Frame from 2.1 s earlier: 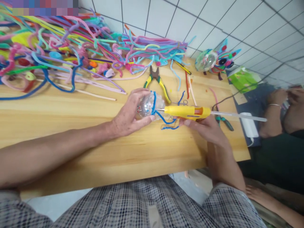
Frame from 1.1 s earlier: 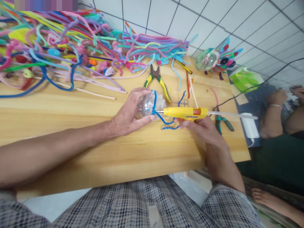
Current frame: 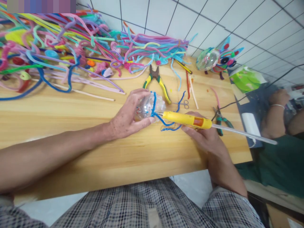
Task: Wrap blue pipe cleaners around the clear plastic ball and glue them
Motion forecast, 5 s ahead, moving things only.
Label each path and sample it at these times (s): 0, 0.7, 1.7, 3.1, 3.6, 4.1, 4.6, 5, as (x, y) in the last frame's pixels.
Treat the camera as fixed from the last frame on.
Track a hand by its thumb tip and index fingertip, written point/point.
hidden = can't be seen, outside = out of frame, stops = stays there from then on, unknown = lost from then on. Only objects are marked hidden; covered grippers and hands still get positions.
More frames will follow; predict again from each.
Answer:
yellow hot glue gun: (188, 120) (188, 120) (188, 121) (188, 121) (252, 90) (237, 100) (237, 103) (237, 103)
right hand: (182, 127)/(180, 128) (181, 127)/(179, 128) (180, 127)/(180, 128) (181, 128)/(180, 128) (238, 95)/(235, 96) (230, 110)/(233, 111) (162, 122)/(164, 119) (170, 114)/(162, 116)

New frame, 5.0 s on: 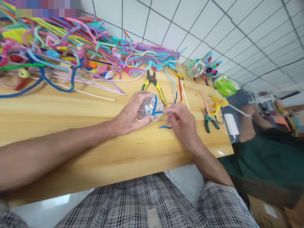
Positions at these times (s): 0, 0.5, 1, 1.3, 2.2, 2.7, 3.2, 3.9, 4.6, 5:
long blue pipe cleaner: (157, 113) (156, 109) (156, 108) (156, 108) (156, 103) (155, 99) stops
left hand: (152, 117)/(155, 97) (153, 118)/(156, 97) (153, 118)/(157, 98) (153, 118)/(156, 98) (152, 119)/(162, 104) (152, 118)/(159, 102) (152, 118)/(157, 101) (152, 119)/(158, 103) (153, 120)/(158, 102) (153, 120)/(159, 107)
right hand: (168, 113)/(161, 114) (159, 109)/(158, 109) (157, 108)/(157, 108) (156, 108)/(157, 108) (154, 113)/(151, 92) (159, 106)/(157, 89) (154, 112)/(156, 96) (151, 113)/(154, 97) (152, 115)/(154, 101) (151, 116)/(152, 100)

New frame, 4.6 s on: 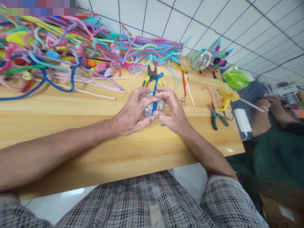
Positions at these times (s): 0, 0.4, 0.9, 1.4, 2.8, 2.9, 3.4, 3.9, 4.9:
left hand: (154, 118)/(159, 100) (154, 118)/(159, 105) (153, 118)/(157, 106) (154, 117)/(158, 104) (154, 116)/(157, 101) (154, 116)/(158, 101) (155, 116)/(158, 101) (153, 116)/(158, 102) (153, 114)/(160, 104)
right hand: (152, 113)/(154, 98) (152, 114)/(153, 98) (151, 114)/(153, 97) (152, 113)/(153, 96) (170, 108)/(165, 114) (171, 106)/(168, 117) (154, 108)/(158, 105) (155, 110)/(159, 101) (155, 111)/(155, 99)

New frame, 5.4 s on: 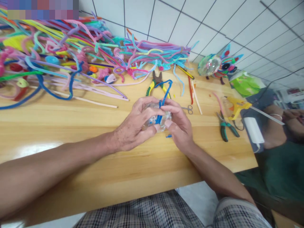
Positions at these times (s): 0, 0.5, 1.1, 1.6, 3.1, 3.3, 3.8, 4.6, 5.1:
small metal scissors: (187, 109) (186, 108) (177, 124) (168, 126) (170, 124) (170, 124) (170, 123) (168, 123) (168, 124)
left hand: (156, 125)/(164, 115) (155, 124)/(163, 114) (155, 124)/(163, 113) (157, 125)/(163, 113) (160, 134)/(164, 109) (158, 131)/(164, 109) (159, 131)/(166, 109) (159, 128)/(165, 111) (159, 127)/(165, 111)
right hand: (163, 122)/(160, 110) (187, 108)/(187, 107) (175, 125)/(174, 125) (169, 126)/(166, 130) (168, 124)/(165, 127) (168, 124)/(166, 127) (168, 123)/(166, 126) (167, 124)/(164, 125) (167, 125)/(163, 125)

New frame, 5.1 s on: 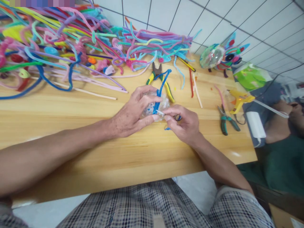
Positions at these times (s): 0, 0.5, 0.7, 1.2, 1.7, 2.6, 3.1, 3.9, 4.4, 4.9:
left hand: (157, 118)/(163, 102) (157, 118)/(163, 101) (157, 118)/(163, 101) (157, 118)/(163, 101) (158, 118)/(164, 101) (157, 116)/(163, 99) (159, 127)/(165, 94) (157, 123)/(166, 94) (156, 120)/(165, 92) (157, 120)/(164, 90)
right hand: (165, 116)/(161, 115) (165, 116)/(159, 116) (166, 116)/(159, 117) (166, 116)/(159, 114) (164, 118)/(156, 115) (161, 122)/(152, 119) (161, 119)/(155, 109) (158, 118)/(154, 108) (159, 115)/(157, 106) (159, 113)/(157, 104)

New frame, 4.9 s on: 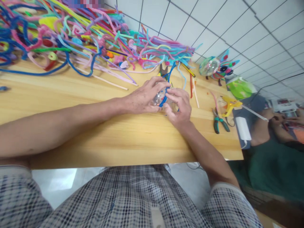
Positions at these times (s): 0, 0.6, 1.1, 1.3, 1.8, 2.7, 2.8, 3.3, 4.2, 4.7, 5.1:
clear plastic ball: (161, 97) (161, 97) (161, 97) (160, 98) (161, 99) (162, 99) (162, 99) (164, 100) (164, 101) (164, 102) (165, 106)
long blue pipe cleaner: (167, 89) (167, 88) (167, 88) (167, 88) (167, 86) (168, 86) (168, 86) (169, 90) (168, 91) (169, 91) (172, 97)
left hand: (161, 112)/(170, 86) (162, 111)/(169, 86) (162, 111)/(170, 88) (161, 111)/(170, 88) (160, 112)/(170, 90) (160, 111)/(171, 90) (160, 112)/(171, 90) (163, 113)/(169, 97) (164, 108)/(170, 97) (164, 110)/(171, 99) (162, 116)/(171, 109)
right hand: (164, 104)/(164, 95) (164, 104)/(165, 95) (163, 105)/(163, 97) (162, 106)/(163, 97) (161, 110)/(163, 99) (163, 110)/(167, 96) (163, 111)/(166, 96) (170, 111)/(172, 98) (164, 111)/(163, 102) (171, 107)/(171, 98) (173, 97)/(170, 96)

